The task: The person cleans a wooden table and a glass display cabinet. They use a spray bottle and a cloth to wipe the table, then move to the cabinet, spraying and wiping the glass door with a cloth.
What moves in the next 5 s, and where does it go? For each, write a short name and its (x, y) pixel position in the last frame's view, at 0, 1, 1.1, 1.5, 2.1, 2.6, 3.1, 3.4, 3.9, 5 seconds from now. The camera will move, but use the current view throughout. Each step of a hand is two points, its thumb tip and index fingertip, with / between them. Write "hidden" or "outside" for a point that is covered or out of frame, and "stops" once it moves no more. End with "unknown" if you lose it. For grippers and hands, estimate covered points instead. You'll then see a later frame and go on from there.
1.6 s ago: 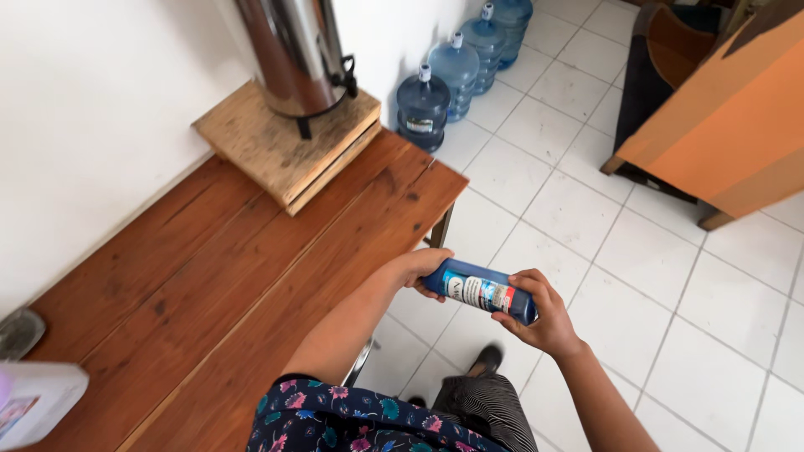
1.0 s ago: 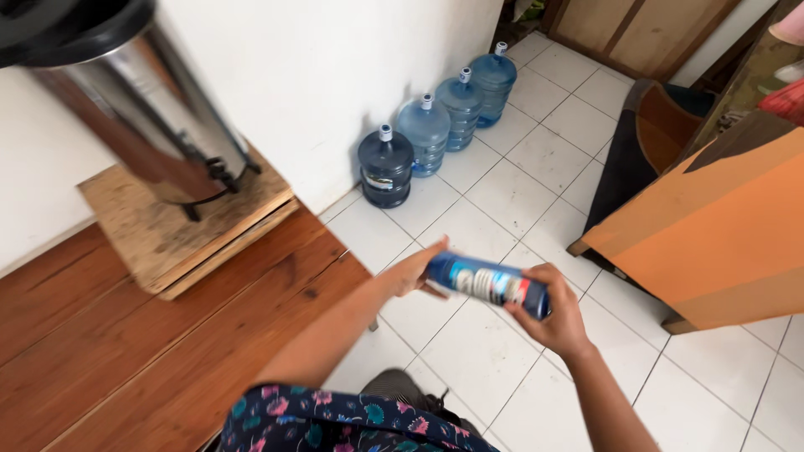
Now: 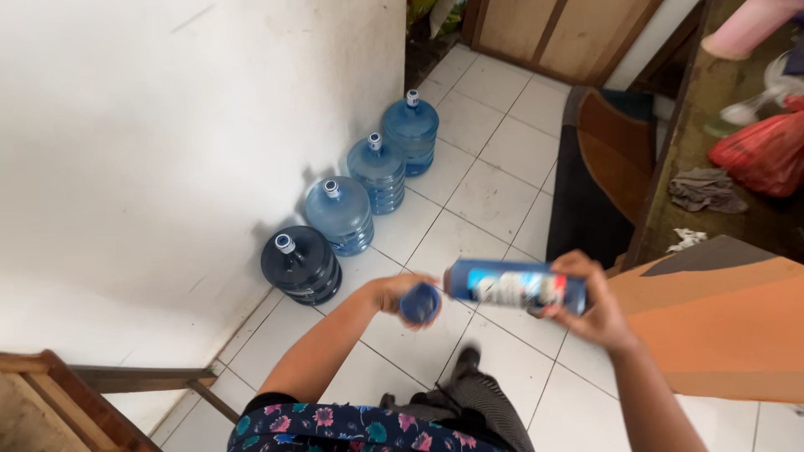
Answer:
blue plastic canister with label: (515, 286) (634, 171) (648, 181) (732, 241) (794, 253) outside stops
blue plastic cap: (420, 304) (555, 139) (573, 127) (633, 124) (705, 223) (778, 266) outside (788, 267) hidden hidden
purple cloth: hidden (583, 136) (602, 137) (658, 142) (716, 241) (787, 261) (797, 294) (768, 298) (795, 228) (802, 180)
left hand: (439, 282)/(439, 308) (571, 124)/(564, 130) (588, 111)/(581, 117) (651, 120)/(645, 121) (732, 231)/(722, 228) outside/(798, 286) outside outside (778, 218)/(801, 232) (777, 176)/outside
right hand: (540, 313)/(556, 274) (646, 196)/(648, 194) (664, 208)/(663, 207) (727, 263)/(719, 282) (767, 268)/(787, 298) outside outside/(793, 304) (788, 307)/(763, 304) (781, 221)/(788, 225) outside

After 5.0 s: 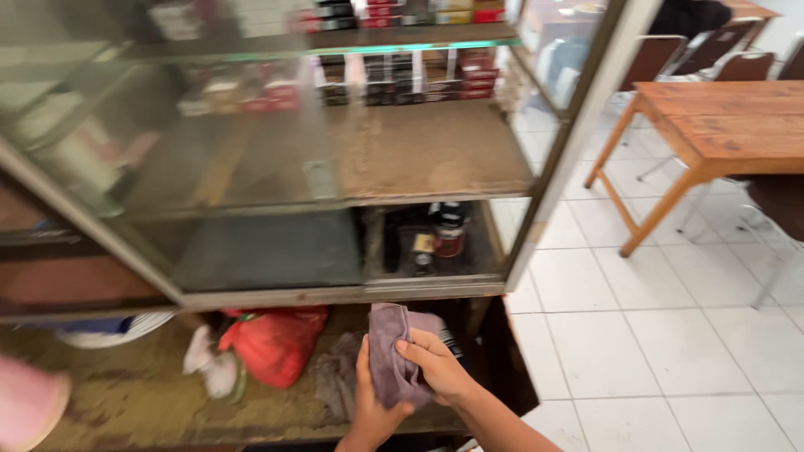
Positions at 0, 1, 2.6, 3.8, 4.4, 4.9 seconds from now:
purple cloth: (396, 355) (231, 103) (246, 17) outside (180, 126) (167, 140)
left hand: (406, 389)/(366, 337) (335, 142)/(291, 88) (257, 63)/(246, 16) (214, 302)/(254, 276) (188, 300)/(226, 283) (216, 298)/(251, 285)
right hand: (404, 342)/(387, 338) (456, 314)/(434, 309) (491, 313)/(470, 310) outside (220, 125)/(157, 99) (186, 136)/(131, 104)

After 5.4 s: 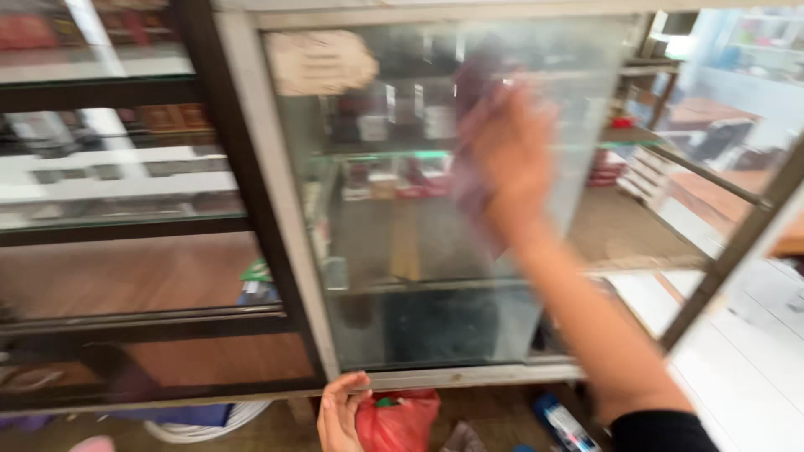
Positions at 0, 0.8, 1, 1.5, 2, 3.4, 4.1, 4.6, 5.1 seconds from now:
purple cloth: (484, 151) (520, 172) (477, 274) (517, 247) (498, 320) (559, 122) (511, 239) (512, 234) (520, 166)
sliding glass door with sticker: (433, 201) (433, 201) (433, 201) (433, 201) (433, 201) (407, 214) (391, 221) (397, 230) (397, 230)
left hand: (324, 402)/(352, 383) (380, 388)/(383, 375) (378, 383)/(386, 364) (386, 372)/(395, 353) (404, 361)/(405, 347) (428, 299)/(379, 277) (427, 298)/(378, 278) (432, 299)/(385, 278) (433, 297)/(386, 276)
right hand: (476, 158)/(473, 135) (517, 168)/(527, 127) (479, 273)/(484, 253) (513, 246)/(523, 217) (497, 306)/(505, 280) (613, 48)/(568, 21) (579, 173)/(543, 173) (579, 161)/(535, 150) (610, 102)/(573, 76)

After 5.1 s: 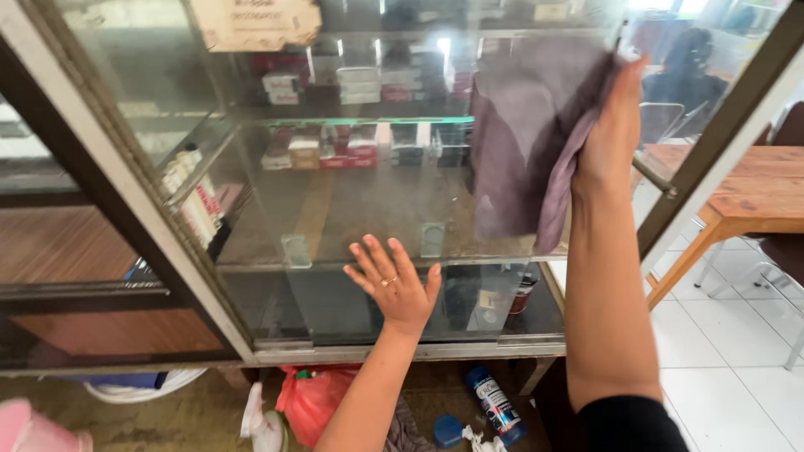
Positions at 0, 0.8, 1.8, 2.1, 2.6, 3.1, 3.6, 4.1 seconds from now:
purple cloth: (538, 138) (582, 263) (565, 132) (554, 178) (513, 292) (493, 303) (503, 348) (515, 322)
left hand: (436, 264)/(391, 238) (437, 261)/(394, 234) (420, 273)/(390, 247) (422, 274)/(391, 248) (425, 276)/(395, 251) (407, 284)/(404, 260) (405, 292)/(402, 267) (401, 291)/(398, 265)
right hand: (641, 75)/(606, 46) (588, 305)/(573, 249) (597, 104)/(589, 87) (583, 162)/(610, 136) (484, 302)/(511, 287) (464, 313)/(474, 282) (476, 361)/(482, 337) (555, 286)/(535, 287)

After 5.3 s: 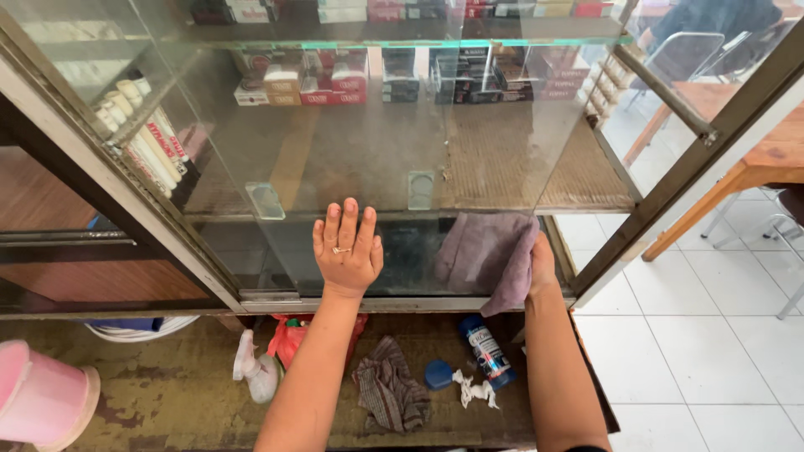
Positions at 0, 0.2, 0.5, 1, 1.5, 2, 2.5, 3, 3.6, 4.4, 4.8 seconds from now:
purple cloth: (490, 259) (486, 258) (488, 266) (477, 255) (491, 260) (506, 248) (489, 292) (459, 380) (455, 378) (236, 398) (210, 367)
left hand: (374, 230)/(368, 200) (374, 229)/(369, 198) (375, 228)/(369, 198) (376, 229)/(373, 200) (373, 227)/(368, 196) (371, 229)/(366, 198) (374, 225)/(368, 195) (377, 228)/(371, 197) (425, 394)/(406, 351) (230, 405)/(207, 391) (196, 371)/(189, 356)
right hand: (530, 224)/(512, 223) (518, 234)/(503, 240) (512, 239)/(500, 243) (478, 220)/(461, 227) (527, 240)/(510, 229) (514, 238)/(514, 227) (491, 285)/(487, 281) (457, 357)/(452, 350) (453, 366)/(442, 364) (371, 341)/(378, 303) (338, 306)/(340, 278)

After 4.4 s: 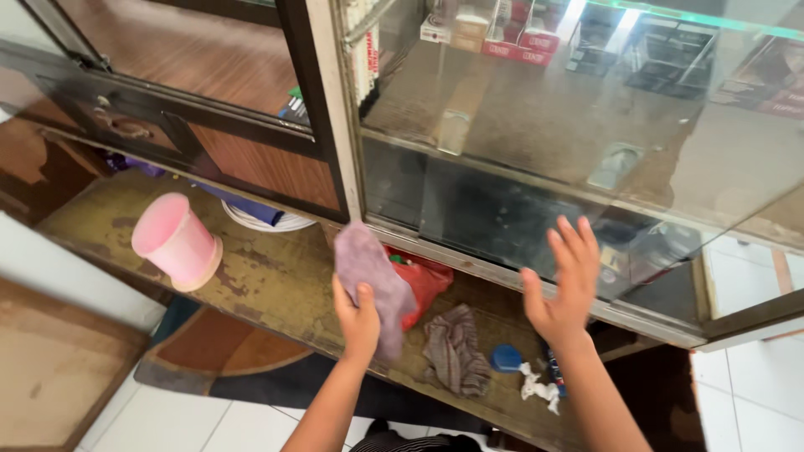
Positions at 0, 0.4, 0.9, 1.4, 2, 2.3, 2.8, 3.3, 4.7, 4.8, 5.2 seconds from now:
purple cloth: (373, 282) (360, 251) (344, 143) (448, 221) (510, 165) (488, 244) (667, 141) (667, 256) outside outside outside
left hand: (369, 285)/(353, 268) (352, 248)/(347, 236) (373, 178)/(334, 152) (488, 237)/(520, 224) (532, 174)/(566, 158) (534, 263)/(567, 260) (637, 124)/(681, 94) (647, 258)/(678, 242) (694, 230)/(723, 213) (698, 226)/(723, 210) (696, 220)/(715, 207)
right hand: (527, 268)/(551, 236) (478, 241)/(498, 213) (494, 247)/(503, 221) (570, 249)/(599, 228) (610, 272)/(635, 256) (617, 276)/(639, 259) (642, 281)/(657, 265) (584, 292)/(666, 263) outside outside outside

